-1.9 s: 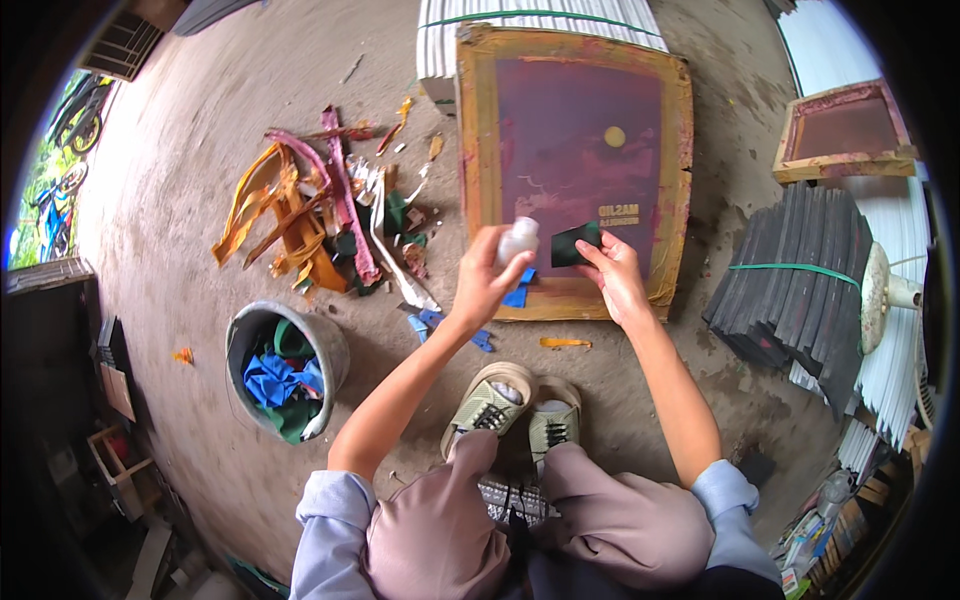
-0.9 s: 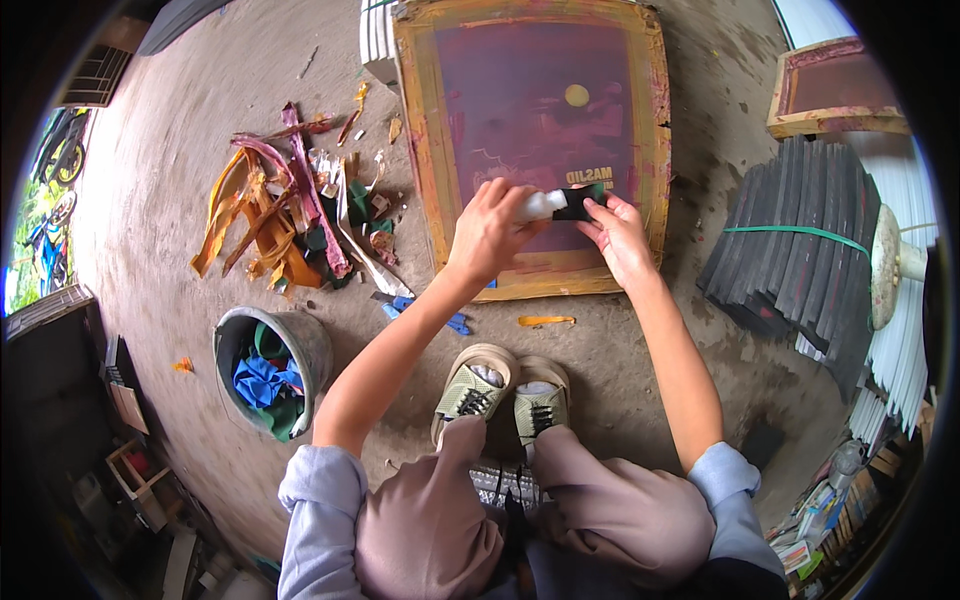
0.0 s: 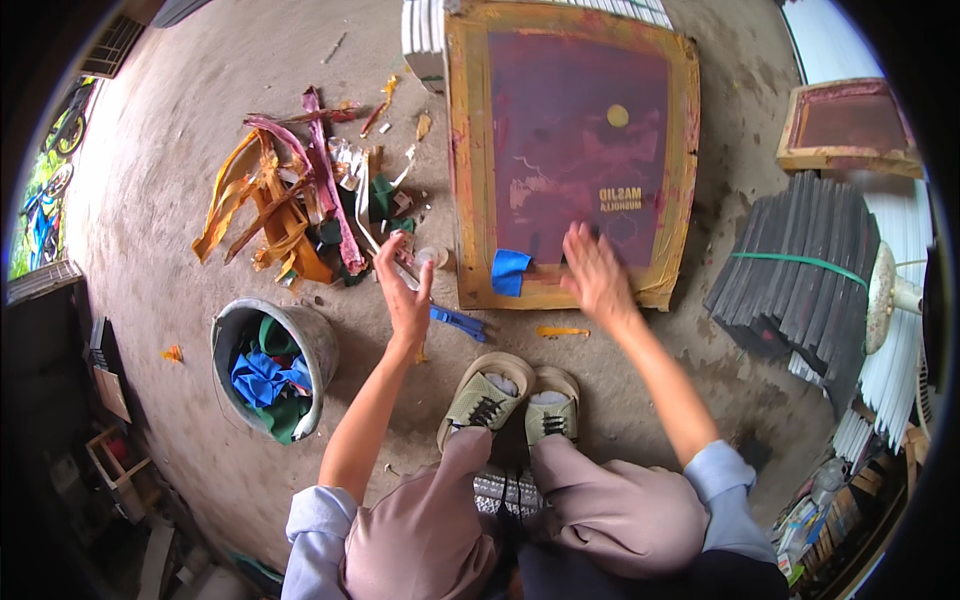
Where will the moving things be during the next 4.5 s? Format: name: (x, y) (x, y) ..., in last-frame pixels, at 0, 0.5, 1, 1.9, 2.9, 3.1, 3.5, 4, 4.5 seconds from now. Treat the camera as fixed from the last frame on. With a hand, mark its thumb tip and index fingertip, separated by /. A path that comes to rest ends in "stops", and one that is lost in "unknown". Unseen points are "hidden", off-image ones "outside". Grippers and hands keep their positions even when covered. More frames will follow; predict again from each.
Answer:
dark green-black cloth scrap: (585, 237) (619, 213) (601, 228) (569, 255) (570, 249) (570, 248) (582, 256) (596, 266) (609, 276)
left hand: (426, 261)/(398, 233) (492, 307)/(501, 272) (493, 323)/(503, 278) (493, 224)/(459, 193) (495, 225)/(467, 191) stops
right hand: (560, 278)/(567, 236) (588, 242)/(612, 199) (574, 277)/(577, 234) (562, 280)/(566, 234) (617, 195)/(624, 156) (572, 271)/(561, 236) (620, 249)/(628, 210) (626, 226)/(643, 191) (595, 297)/(600, 263)

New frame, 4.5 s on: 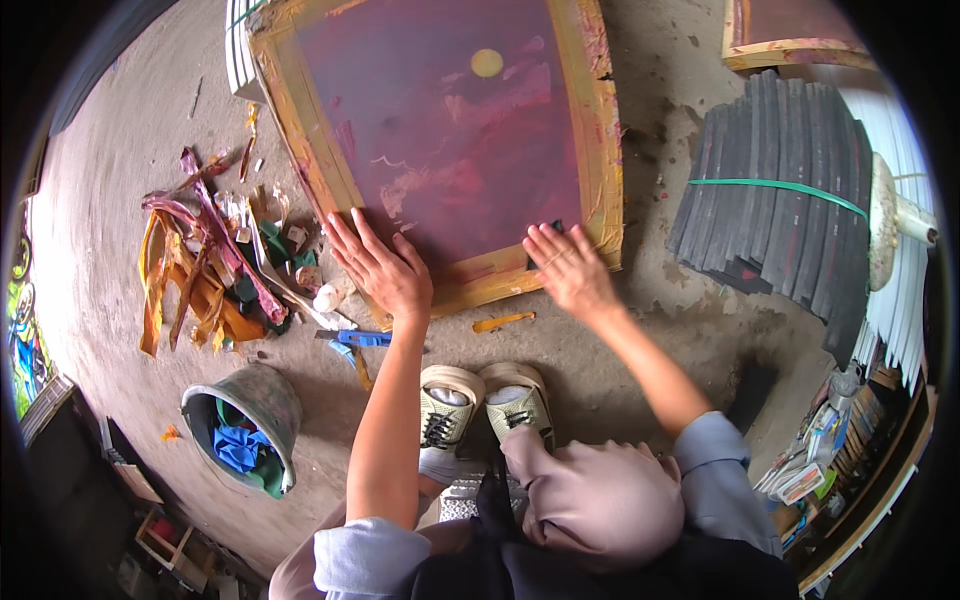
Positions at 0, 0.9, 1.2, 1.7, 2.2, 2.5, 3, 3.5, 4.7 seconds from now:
dark green-black cloth scrap: (545, 243) (523, 170) (514, 143) (530, 122) (567, 35) (548, 23) stops
blue cloth scrap: hidden hidden hidden hidden (403, 280) (394, 294) (461, 264) (564, 59) (632, 29)
right hand: (535, 270)/(528, 235) (491, 190)/(497, 142) (500, 169)/(503, 124) (524, 144)/(529, 99) (548, 51)/(552, 9) (493, 165)/(475, 129) (468, 220)/(471, 222) (558, 100)/(557, 72) (633, 42)/(633, 36)

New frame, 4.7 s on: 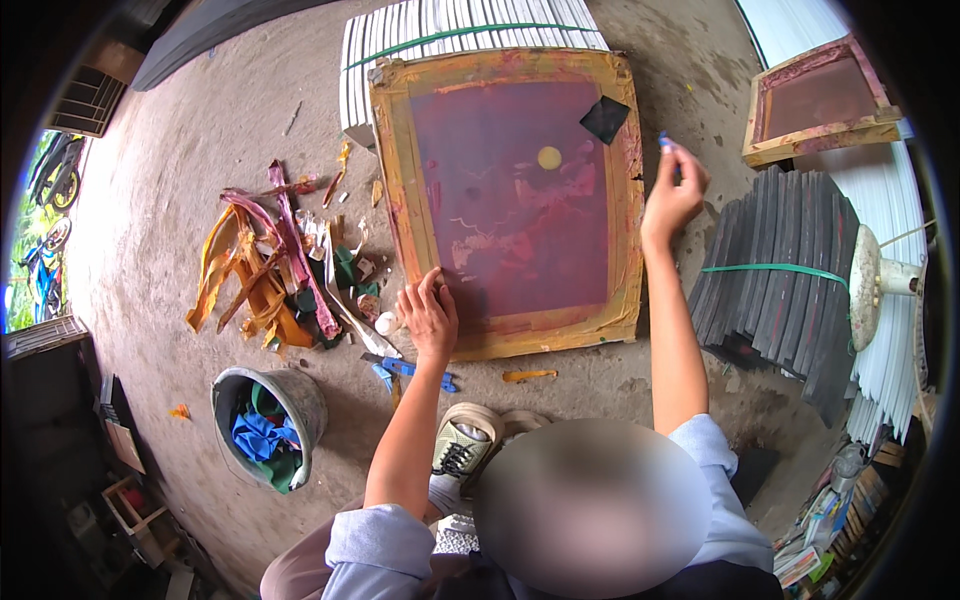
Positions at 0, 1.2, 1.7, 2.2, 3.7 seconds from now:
blue cloth scrap: (665, 142) (520, 259) (556, 217) (511, 323) (540, 289)
right hand: (667, 149)/(668, 144) (521, 292)/(504, 263) (533, 257)/(523, 225) (510, 353)/(493, 329) (526, 323)/(529, 289)

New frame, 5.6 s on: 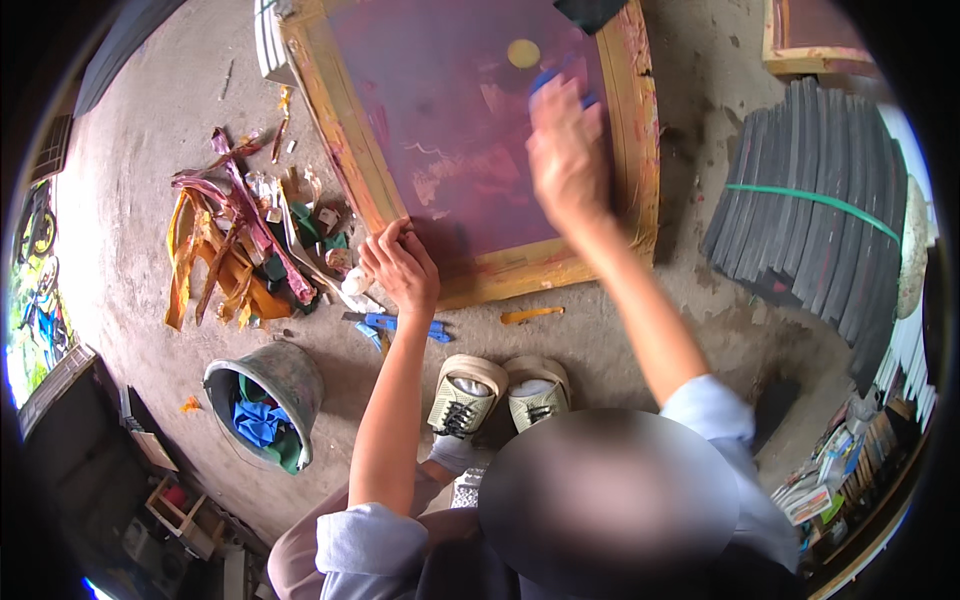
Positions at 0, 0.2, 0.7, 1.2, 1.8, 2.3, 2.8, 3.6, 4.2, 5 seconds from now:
blue cloth scrap: (558, 88) (486, 220) (592, 164) (598, 171) (571, 229) (601, 150) (605, 38) (529, 60) (479, 83) (481, 175)
right hand: (540, 141)/(541, 97) (493, 230)/(472, 198) (585, 208)/(574, 175) (566, 217)/(573, 181) (564, 256)/(562, 222) (587, 193)/(596, 153) (565, 92)/(599, 48) (493, 127)/(508, 69) (463, 151)/(458, 101) (495, 206)/(473, 170)

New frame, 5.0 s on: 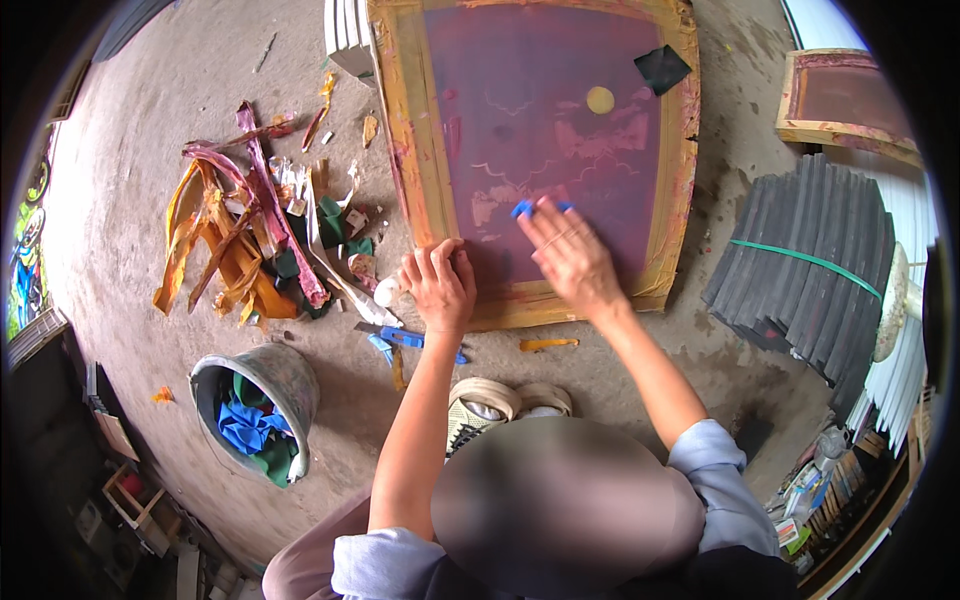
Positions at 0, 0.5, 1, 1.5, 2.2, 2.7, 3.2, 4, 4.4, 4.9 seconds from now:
small white plastic bottle: (387, 292) (387, 292) (387, 292) (387, 292) (387, 292) (387, 292) (387, 292) (387, 292) (387, 292) (451, 250)
dark green-black cloth scrap: (662, 69) (662, 69) (662, 69) (662, 69) (662, 69) (662, 69) (662, 69) (590, 118) (462, 257) (538, 238)
blue cloth scrap: (535, 210) (497, 270) (469, 242) (439, 149) (556, 245) (549, 382) (474, 272) (474, 257) stops
left hand: (456, 254)/(452, 242) (459, 251)/(445, 238) (460, 255)/(453, 241) (454, 246)/(426, 211) (481, 222)/(461, 173) (550, 393)/(525, 351) (466, 276)/(462, 250) (463, 213)/(459, 186) (421, 297)/(395, 260) (469, 265)/(450, 234)
right hand: (541, 242)/(531, 205) (497, 309)/(481, 271) (493, 284)/(475, 242) (463, 213)/(450, 167) (572, 239)/(560, 230) (621, 388)/(616, 373) (590, 269)/(584, 260) (581, 119)/(592, 124) (475, 241)/(477, 220) (544, 218)/(540, 210)

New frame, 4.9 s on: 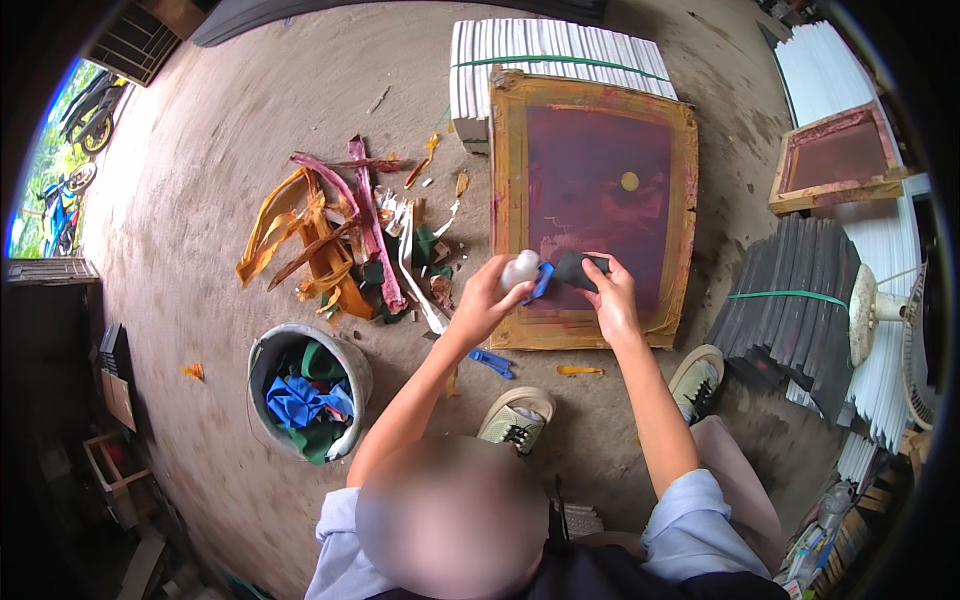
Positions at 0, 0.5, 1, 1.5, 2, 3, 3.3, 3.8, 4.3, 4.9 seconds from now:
small white plastic bottle: (519, 271) (609, 267) (576, 250) (470, 278) stops
dark green-black cloth scrap: (579, 270) (626, 262) (614, 249) (555, 256) (604, 198) hidden hidden (617, 209) (643, 209) (673, 210)
left hand: (529, 286)/(515, 265) (602, 282)/(589, 260) (575, 267)/(566, 240) (486, 279)/(474, 263) (511, 233)/(496, 203) (521, 230)/(508, 205) (523, 229)/(511, 205) (512, 228)/(500, 205) stops
right hand: (583, 259)/(579, 255) (626, 256)/(617, 249) (622, 243)/(613, 238) (573, 241)/(571, 238) (588, 218)/(595, 187) (626, 198)/(644, 165) (629, 208)/(637, 176) (606, 239)/(610, 205) (620, 238)/(635, 207) (642, 224)/(675, 197)

